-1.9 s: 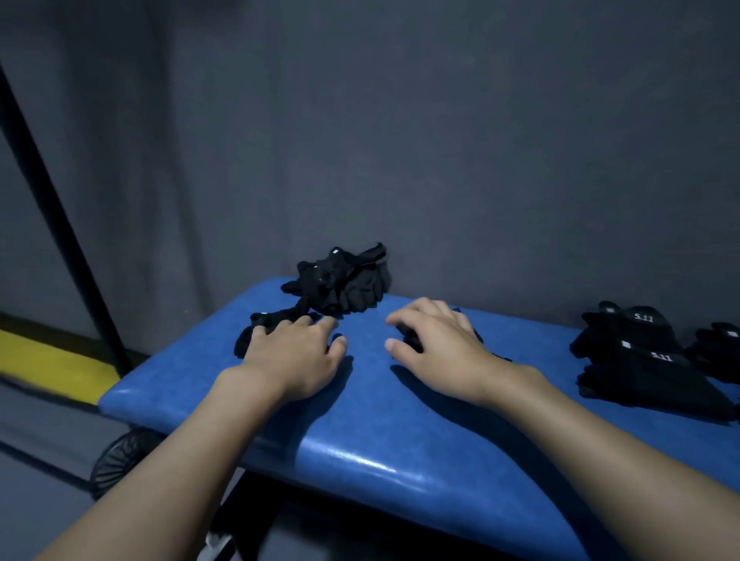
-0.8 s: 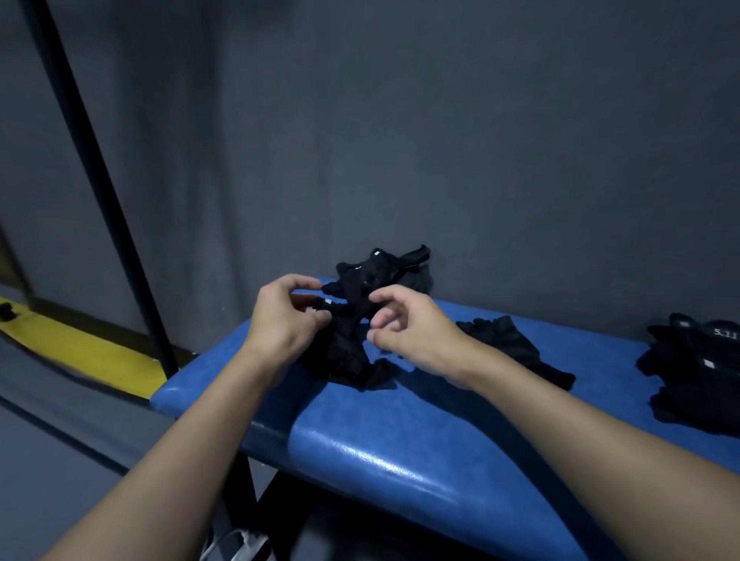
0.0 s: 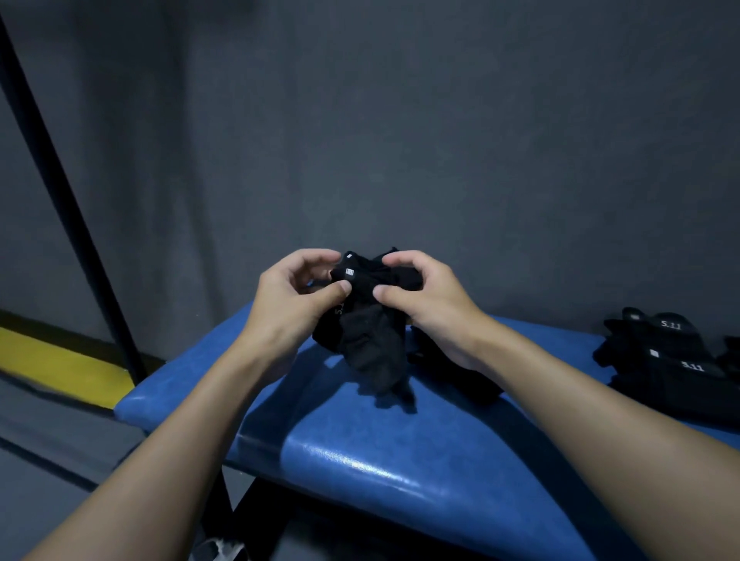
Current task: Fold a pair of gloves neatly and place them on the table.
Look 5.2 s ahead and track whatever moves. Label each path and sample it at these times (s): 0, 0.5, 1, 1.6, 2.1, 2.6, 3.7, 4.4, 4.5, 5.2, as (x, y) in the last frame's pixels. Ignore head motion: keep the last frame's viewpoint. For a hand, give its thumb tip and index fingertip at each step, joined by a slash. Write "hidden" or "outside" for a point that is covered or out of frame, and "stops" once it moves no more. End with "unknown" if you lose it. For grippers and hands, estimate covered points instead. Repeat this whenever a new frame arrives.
black fingerless 5.11 glove: (370, 327) (387, 323) (372, 368) (376, 380) (383, 393) (396, 357) (461, 345) (474, 355) (474, 355) (480, 358)
left hand: (346, 283)/(343, 259) (356, 269)/(347, 248) (367, 343)/(369, 323) (359, 342)/(349, 339) (394, 347)/(380, 354) (394, 307)/(385, 324) (439, 325)/(428, 333) (434, 341)/(433, 343) (447, 334)/(439, 334) (449, 343)/(455, 323)
right hand: (372, 288)/(379, 260) (415, 308)/(416, 251) (398, 346)/(408, 315) (416, 340)/(417, 297) (408, 359)/(407, 307) (420, 338)/(431, 299) (483, 339)/(479, 317) (499, 346)/(501, 355) (496, 346)/(500, 354) (508, 362)/(506, 349)

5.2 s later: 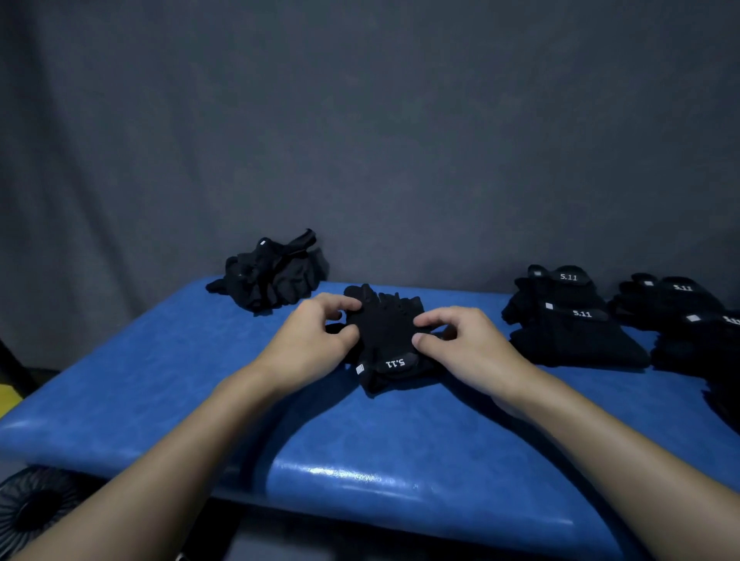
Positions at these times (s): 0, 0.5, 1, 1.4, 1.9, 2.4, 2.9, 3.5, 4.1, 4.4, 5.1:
black fingerless 5.11 glove: (386, 332) (392, 324) (395, 333) (392, 330) (389, 328) (391, 328) (390, 328) (393, 328) (399, 325) (402, 335) (396, 343)
black fingerless 5.11 glove: (399, 372) (399, 372) (399, 372) (394, 358) (396, 356) (396, 357) (395, 358) (395, 357) (402, 352) (402, 353) (396, 362)
left hand: (353, 322)/(361, 300) (365, 325)/(363, 289) (374, 324)/(367, 302) (389, 378)/(392, 343) (384, 360)/(390, 336) (394, 388)/(396, 339) (376, 368)/(389, 337) (381, 383)/(380, 322) (376, 348)/(387, 321) (367, 312)/(379, 304) (378, 322)/(369, 305)
right hand: (411, 333)/(411, 320) (416, 333)/(419, 312) (419, 329)/(422, 313) (424, 356)/(414, 350) (427, 340)/(417, 328) (429, 368)/(415, 345) (436, 367)/(416, 351) (421, 373)/(406, 337) (422, 374)/(409, 335) (427, 338)/(418, 320) (418, 338)/(421, 299)

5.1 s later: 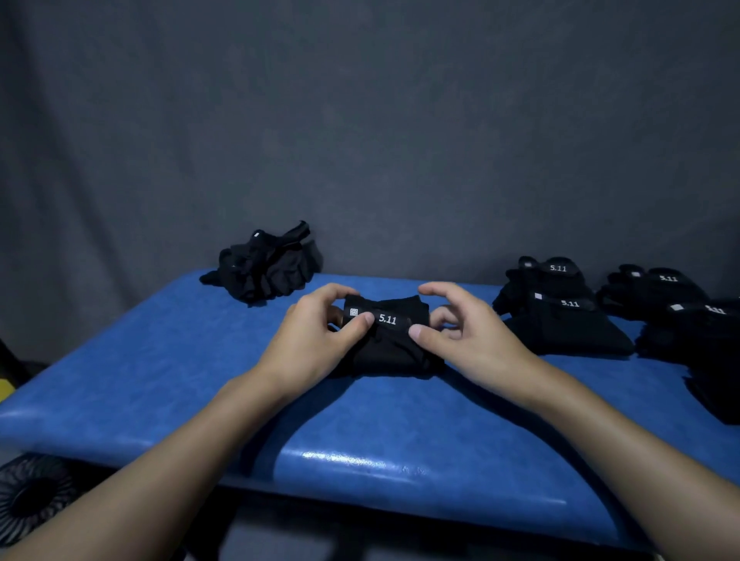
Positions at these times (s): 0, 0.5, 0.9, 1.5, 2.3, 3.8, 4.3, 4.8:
black fingerless 5.11 glove: (387, 332) (385, 332) (387, 332) (440, 373) (619, 381) (596, 369) stops
black fingerless 5.11 glove: (387, 350) (385, 350) (387, 350) (440, 388) (615, 397) (600, 391) stops
left hand: (370, 311)/(362, 295) (365, 318)/(353, 288) (365, 326)/(362, 299) (412, 390)/(420, 348) (598, 389)/(577, 330) (421, 306)/(408, 297) (274, 278)/(269, 263) (231, 263)/(235, 254)
right hand: (409, 327)/(412, 289) (407, 323)/(412, 299) (408, 335)/(399, 298) (461, 396)/(454, 336) (636, 401)/(638, 349) (491, 298)/(479, 281) (305, 279)/(307, 257) (268, 265)/(258, 235)

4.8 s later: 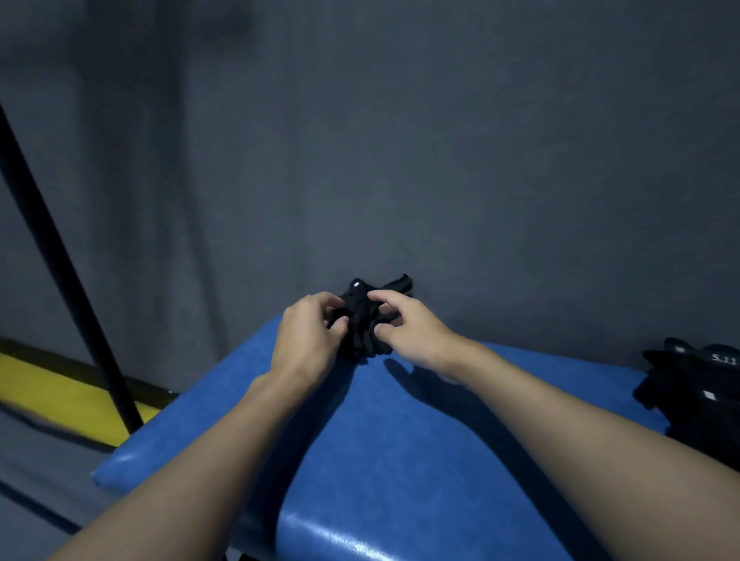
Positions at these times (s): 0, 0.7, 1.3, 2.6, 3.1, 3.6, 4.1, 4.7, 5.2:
black fingerless 5.11 glove: (356, 312) (368, 312) (490, 363) (516, 413) (510, 417) (490, 428) stops
black fingerless 5.11 glove: (393, 294) (393, 294) (393, 294) (393, 294) (393, 294) (393, 294) (379, 319) (400, 349) (408, 361)
left hand: (341, 317)/(343, 307) (367, 286)/(363, 279) (455, 301)/(454, 310) (480, 399)/(463, 346) (470, 392)/(456, 364) (382, 351)/(384, 339) (375, 358)/(373, 331) (382, 320)/(390, 312) (381, 327)/(421, 307)
right hand: (378, 323)/(367, 289) (365, 318)/(371, 296) (494, 312)/(487, 315) (513, 400)/(520, 365) (493, 415)/(491, 380) (423, 379)/(422, 352) (429, 380)/(426, 359) (432, 339)/(434, 307) (415, 334)/(407, 289)

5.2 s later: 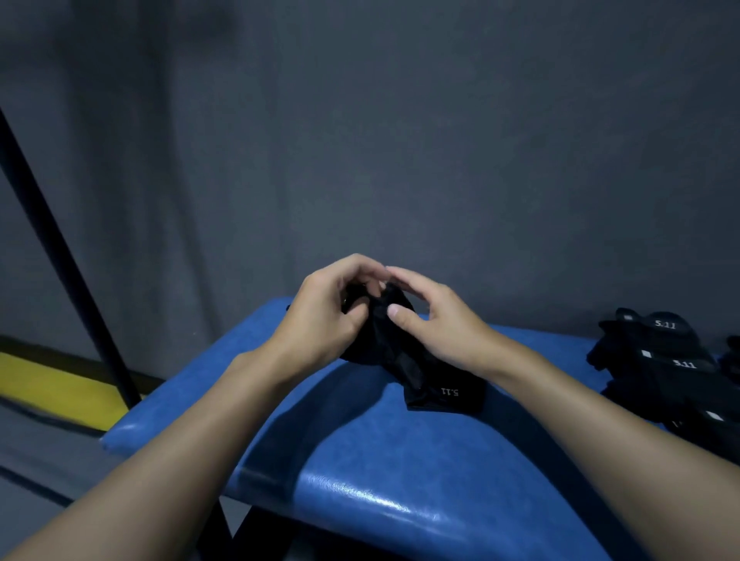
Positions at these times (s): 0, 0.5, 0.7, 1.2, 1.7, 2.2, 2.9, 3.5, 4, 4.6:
black fingerless 5.11 glove: (445, 379) (445, 379) (445, 379) (445, 379) (456, 369) (442, 369) (441, 370) (432, 367) (421, 361) (421, 361)
black fingerless 5.11 glove: (382, 332) (404, 328) (421, 346) (496, 381) (499, 395) (516, 393) (528, 384) (528, 384) (542, 391) (536, 390)
left hand: (356, 302)/(389, 281) (394, 304)/(367, 267) (399, 301)/(378, 263) (447, 349)/(430, 305) (432, 338)/(436, 354) (417, 379)/(418, 358) (432, 399)/(432, 383) (463, 384)/(471, 348) (488, 366)/(474, 352) (503, 407)/(493, 348)
right hand: (385, 306)/(380, 268) (409, 298)/(415, 306) (425, 306)/(432, 309) (507, 346)/(490, 322) (475, 409)/(469, 373) (485, 419)/(482, 363) (485, 405)/(484, 359) (504, 401)/(498, 386) (535, 409)/(530, 412) (512, 407)/(523, 362)

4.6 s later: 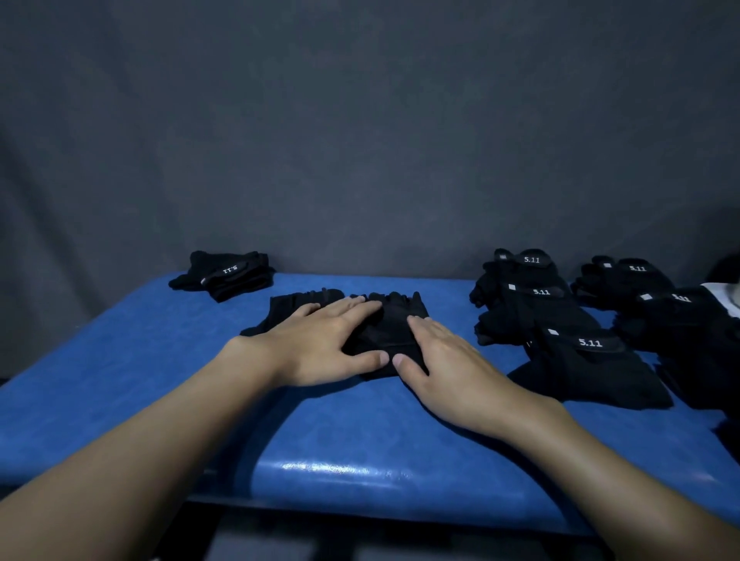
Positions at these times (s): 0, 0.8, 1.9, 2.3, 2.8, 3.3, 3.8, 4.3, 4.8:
black fingerless 5.11 glove: (301, 316) (297, 325) (279, 344) (249, 326) (251, 285) (316, 278) (385, 318) (392, 322) (395, 323)
black fingerless 5.11 glove: (391, 331) (377, 350) stops
left hand: (386, 353)/(381, 299) (311, 348)/(313, 347) (266, 359)/(265, 319) (242, 338)/(249, 284) (231, 311)/(247, 246) (289, 314)/(292, 249) (366, 333)/(364, 302) (374, 330)/(371, 304) (377, 339)/(375, 310)
right hand: (393, 352)/(408, 308) (345, 340)/(338, 307) (292, 335)/(297, 316) (286, 334)/(289, 315) (267, 314)/(273, 287) (330, 304)/(337, 261) (399, 322)/(403, 303) (412, 324)/(412, 311) (410, 334)/(416, 336)

